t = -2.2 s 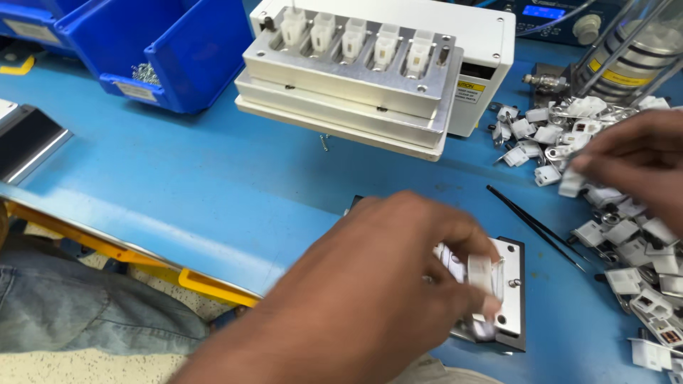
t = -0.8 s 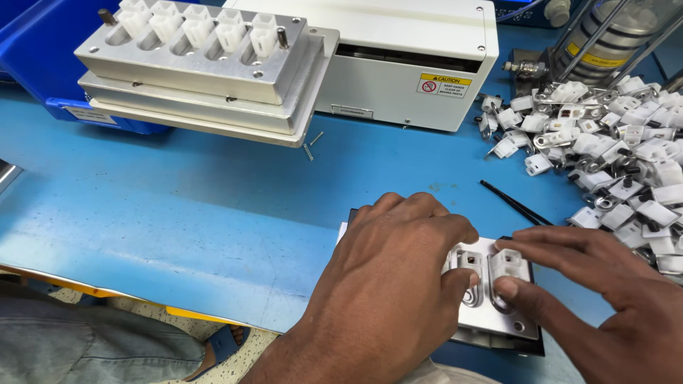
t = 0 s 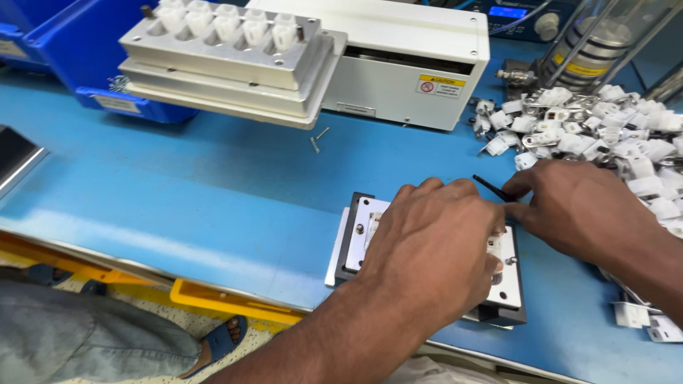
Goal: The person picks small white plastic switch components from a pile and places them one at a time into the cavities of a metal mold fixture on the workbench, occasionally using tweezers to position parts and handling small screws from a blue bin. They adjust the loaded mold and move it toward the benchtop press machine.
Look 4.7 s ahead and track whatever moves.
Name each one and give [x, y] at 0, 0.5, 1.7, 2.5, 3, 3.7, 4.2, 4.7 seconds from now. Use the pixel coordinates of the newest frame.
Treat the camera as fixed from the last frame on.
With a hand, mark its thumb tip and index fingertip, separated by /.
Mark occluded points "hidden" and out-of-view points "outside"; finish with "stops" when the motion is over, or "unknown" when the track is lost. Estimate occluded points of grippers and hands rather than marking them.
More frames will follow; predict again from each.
black tweezers: [499, 192] [601, 150] [552, 167] [509, 174] [477, 171] [443, 173] [425, 175] [425, 175]
thick metal mold block with upright white parts: [219, 45] [219, 45] [219, 45] [219, 45] [219, 45] [219, 45] [240, 47] outside
white plastic switch component: [495, 247] [492, 251] [482, 250] stops
left hand: [490, 271]/[489, 234] [489, 267]/[480, 227] [458, 271]/[453, 221] [441, 265]/[433, 219] [425, 256]/[412, 215] [377, 223]/[366, 186] [168, 26]/[164, 57] outside
right hand: [518, 208]/[520, 195] [624, 120]/[611, 97] [533, 181]/[536, 167] [495, 175]/[518, 156] [461, 177]/[484, 155] [467, 111]/[469, 97] [273, 100]/[310, 22] [239, 11]/outside

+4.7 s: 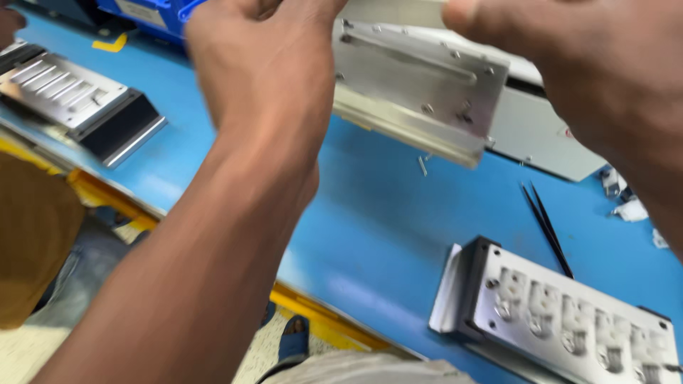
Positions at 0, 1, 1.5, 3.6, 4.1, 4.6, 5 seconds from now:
five-cavity metal mold plate: [576, 325] [322, 279] [232, 283] [263, 281] [61, 151] hidden hidden
thick metal mold block with upright white parts: [390, 9] [653, 289] [467, 51] [409, 67] stops
five-cavity metal mold plate: hidden hidden hidden [245, 159] [245, 159] [271, 223] [568, 316]
white plastic switch component: [611, 341] [353, 289] [262, 285] [287, 285] hidden hidden hidden
white plastic switch component: [649, 354] [381, 310] [295, 295] [317, 304] hidden hidden hidden
left hand: outside/[331, 3] [252, 261]/[268, 269] [147, 289]/[161, 288] [171, 276]/[189, 283] [58, 138]/[93, 151] [59, 115]/[86, 123] [315, 189]/[323, 193]
right hand: [441, 37]/outside [608, 361]/[618, 259] [477, 156]/[494, 71] [569, 224]/[573, 196] [323, 259]/[339, 190] [289, 290]/[307, 180] [571, 383]/[590, 262]

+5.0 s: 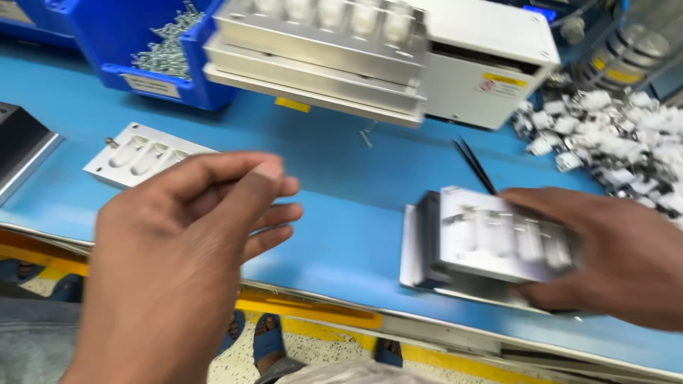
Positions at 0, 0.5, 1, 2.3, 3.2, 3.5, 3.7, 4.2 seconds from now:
white plastic switch component: hidden [543, 148] [523, 139] [457, 346] [462, 223] [462, 231] stops
white plastic switch component: hidden hidden hidden [494, 148] [488, 237] [487, 232] [478, 230] [489, 229]
white plastic switch component: hidden hidden hidden hidden [535, 149] [535, 149] [528, 148] [514, 225]
left hand: [265, 170]/[272, 175] [493, 235]/[475, 232] [599, 213]/[545, 193] [471, 362]/[439, 341] [469, 243]/[463, 207] [489, 253]/[483, 211] [483, 245]/[479, 219] [499, 240]/[486, 208]
right hand: [519, 294]/[514, 192] [548, 164]/[542, 148] [544, 144]/[549, 120] [493, 151]/[491, 137] [500, 233]/[516, 227] [498, 217]/[499, 222] [524, 154]/[528, 138] [526, 239]/[523, 213]

